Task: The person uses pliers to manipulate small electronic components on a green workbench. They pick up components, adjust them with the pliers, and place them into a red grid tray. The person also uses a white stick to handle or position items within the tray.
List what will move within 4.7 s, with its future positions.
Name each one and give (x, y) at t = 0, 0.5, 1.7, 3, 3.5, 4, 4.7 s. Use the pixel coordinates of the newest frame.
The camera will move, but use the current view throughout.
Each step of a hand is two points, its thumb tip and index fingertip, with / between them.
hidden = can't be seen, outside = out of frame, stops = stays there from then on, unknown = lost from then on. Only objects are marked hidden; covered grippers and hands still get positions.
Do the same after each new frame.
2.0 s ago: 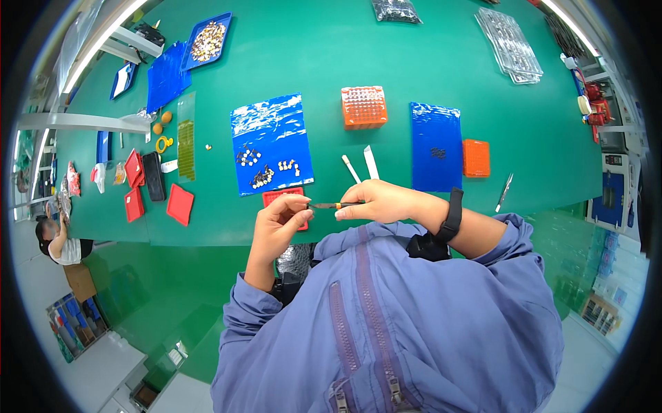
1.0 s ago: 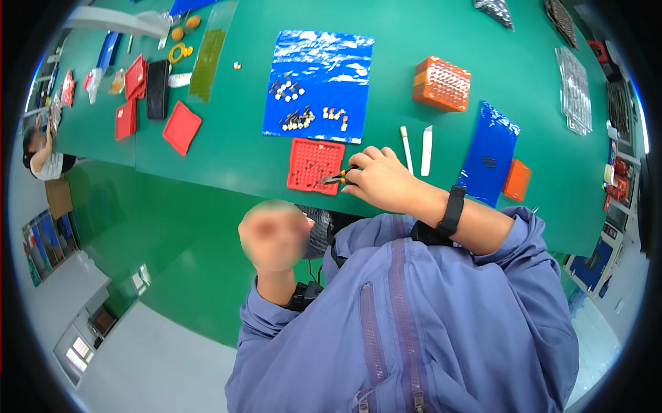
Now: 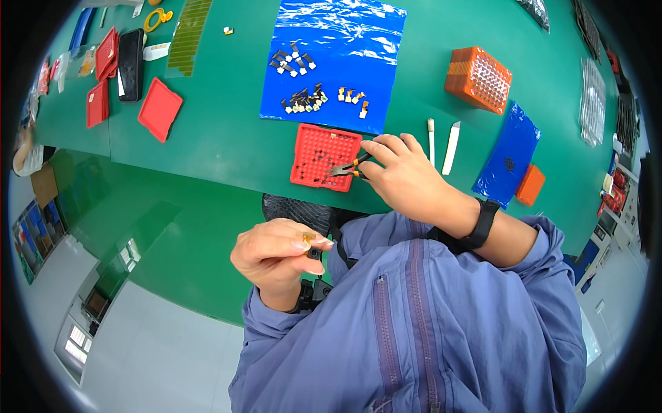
black and yellow pliers: (356, 167) (358, 179) (486, 174) (438, 152) (440, 191) (435, 200) (435, 203)
small camera module with flex cable: (312, 248) (321, 254) (392, 54) stops
small camera module with flex cable: hidden hidden hidden (310, 91) (364, 199) (368, 207) (367, 209)
left hand: (322, 275)/(299, 243) (330, 282)/(307, 250) (374, 60)/(371, 53) (300, 95)/(299, 79) (360, 208)/(350, 194) (361, 212)/(354, 216) (360, 215)/(350, 218)
right hand: (377, 178)/(368, 168) (362, 214)/(358, 194) (481, 188)/(479, 180) (450, 173)/(450, 158) (464, 210)/(466, 194) (464, 218)/(467, 199) (465, 219)/(467, 204)

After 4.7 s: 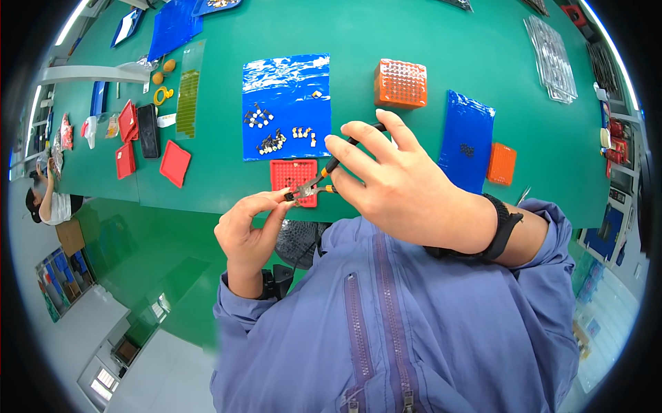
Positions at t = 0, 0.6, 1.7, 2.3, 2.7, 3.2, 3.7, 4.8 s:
black and yellow pliers: (325, 180) (324, 179) (323, 186) (329, 191) (339, 181) (336, 181) (337, 187) (335, 187)
small camera module with flex cable: (289, 196) (287, 196) (292, 201) (301, 208) (300, 196) (297, 187) (300, 190) (295, 186)
left hand: (287, 202)/(274, 202) (284, 201)/(271, 202) (287, 204)/(276, 208) (297, 211)/(281, 206) (294, 197)/(291, 177) (299, 194)/(296, 192) (301, 195)/(297, 184) (296, 195)/(291, 173)
right hand: (360, 188)/(353, 175) (356, 190)/(352, 174) (357, 193)/(355, 182) (357, 199)/(360, 189) (356, 202)/(357, 187) (348, 202)/(350, 186) (345, 209)/(347, 196) (339, 206)/(345, 202)

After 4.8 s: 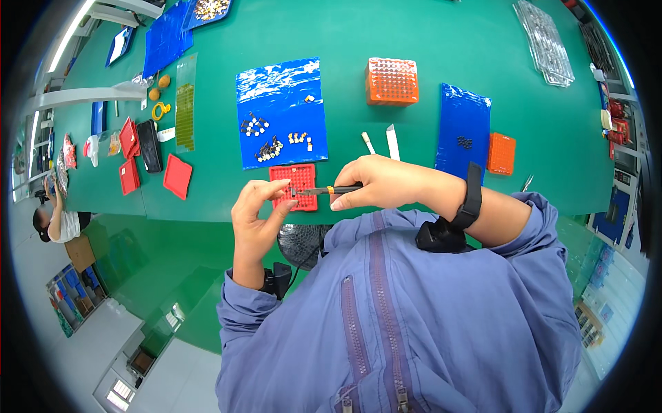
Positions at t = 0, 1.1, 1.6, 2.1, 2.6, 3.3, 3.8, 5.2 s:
black and yellow pliers: (331, 190) (335, 197) (330, 197) (320, 193) (312, 189) (315, 189) (316, 187) (428, 63)
small camera module with flex cable: (292, 192) (298, 199) (295, 200) (274, 204) (263, 224) (271, 225) (275, 222) (310, 205)
left hand: (293, 201)/(286, 180) (299, 204)/(296, 190) (297, 206)/(294, 191) (273, 209)/(267, 199) (271, 232)/(255, 222) (281, 232)/(262, 222) (286, 229)/(266, 218) (308, 207)/(304, 203)
right hand: (336, 209)/(342, 204) (337, 215)/(348, 214) (338, 216)/(344, 209) (329, 209)/(331, 198) (326, 201)/(323, 191) (326, 200)/(326, 191) (328, 198)/(328, 190) (429, 69)/(437, 59)

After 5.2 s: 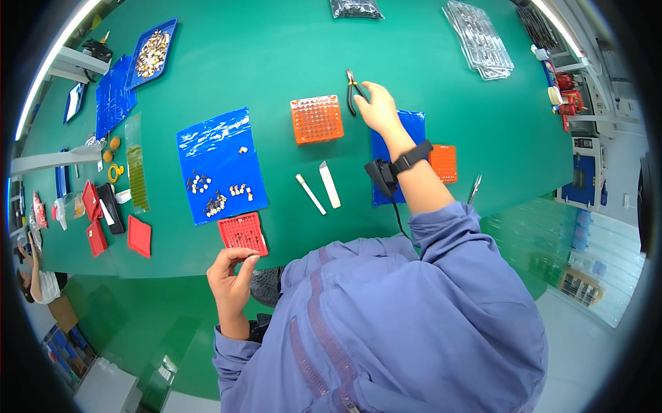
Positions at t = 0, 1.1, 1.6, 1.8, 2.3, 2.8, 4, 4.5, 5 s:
white stick tool: (311, 194) (338, 147) (348, 113) (348, 112) (350, 112) (337, 191) (326, 223) stops
small camera module with flex cable: (255, 254) (269, 244) (316, 172) (317, 169) (309, 167) (267, 221) (280, 254) (276, 255) (270, 236)
left hand: (254, 256)/(249, 253) (266, 248)/(262, 247) (314, 177)/(309, 172) (315, 174)/(310, 169) (307, 171)/(303, 168) (258, 221)/(262, 212) (275, 255)/(268, 241) stops
right hand: (355, 97)/(364, 84) (337, 150)/(336, 149) (344, 112)/(348, 109) (343, 112)/(348, 110) (346, 114)/(351, 110) (356, 190)/(349, 181) (337, 217)/(336, 213) (333, 226)/(329, 217) (332, 230)/(328, 225)

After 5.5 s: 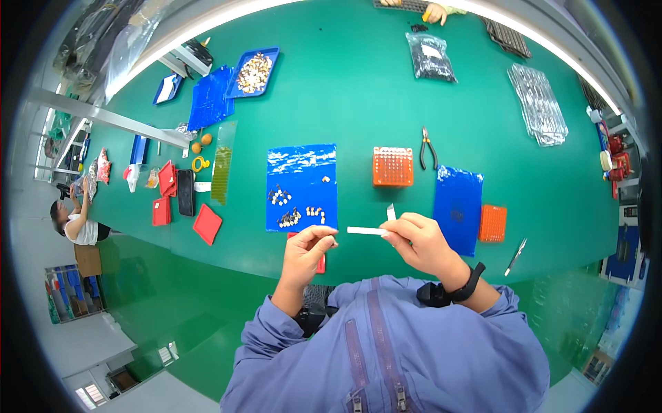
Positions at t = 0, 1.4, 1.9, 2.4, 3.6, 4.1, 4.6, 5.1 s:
white stick tool: (379, 231) (417, 196) (430, 173) (415, 167) (379, 244) (382, 244) (379, 247) (375, 250)
small camera module with flex cable: (326, 179) (326, 179) (317, 175) hidden (339, 260) stops
left hand: (330, 238)/(331, 231) (305, 188)/(302, 182) (323, 183)/(318, 179) (310, 188)/(305, 185) (324, 256)/(326, 253) stops
right hand: (387, 235)/(388, 231) (421, 203)/(421, 199) (426, 173)/(431, 173) (410, 166)/(418, 168) (392, 246)/(388, 239) (393, 245)/(389, 240) (388, 248)/(386, 241) (382, 252)/(384, 246)

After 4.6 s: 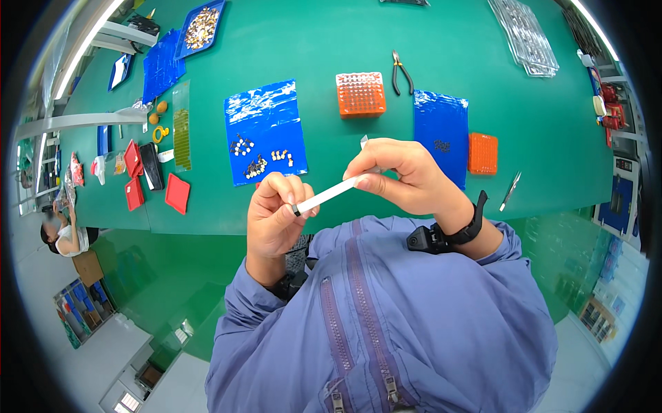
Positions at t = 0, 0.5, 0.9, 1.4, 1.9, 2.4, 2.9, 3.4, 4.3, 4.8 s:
white stick tool: (346, 185) (341, 189) (337, 189) (341, 191) (342, 194) (355, 166) (361, 172) (375, 175) (347, 204) (347, 200)
small camera module with flex cable: (295, 210) (290, 211) (290, 209) (295, 208) (298, 209) (298, 221) (307, 236) (295, 207) (290, 224) (293, 219)
left hand: (287, 206)/(286, 203) (282, 207)/(282, 204) (284, 206)/(283, 203) (288, 204)/(288, 201) (293, 206)/(293, 202) (301, 220)/(291, 222) (308, 240)/(300, 243) (288, 206)/(290, 197) (281, 218)/(284, 215) (283, 215)/(285, 211)
right hand: (357, 185)/(354, 177) (351, 190)/(352, 183) (349, 191)/(345, 182) (348, 194)/(349, 187) (344, 189)/(347, 195) (355, 167)/(352, 177) (358, 177)/(353, 182) (360, 186)/(354, 180) (355, 214)/(353, 202) (353, 206)/(350, 195)

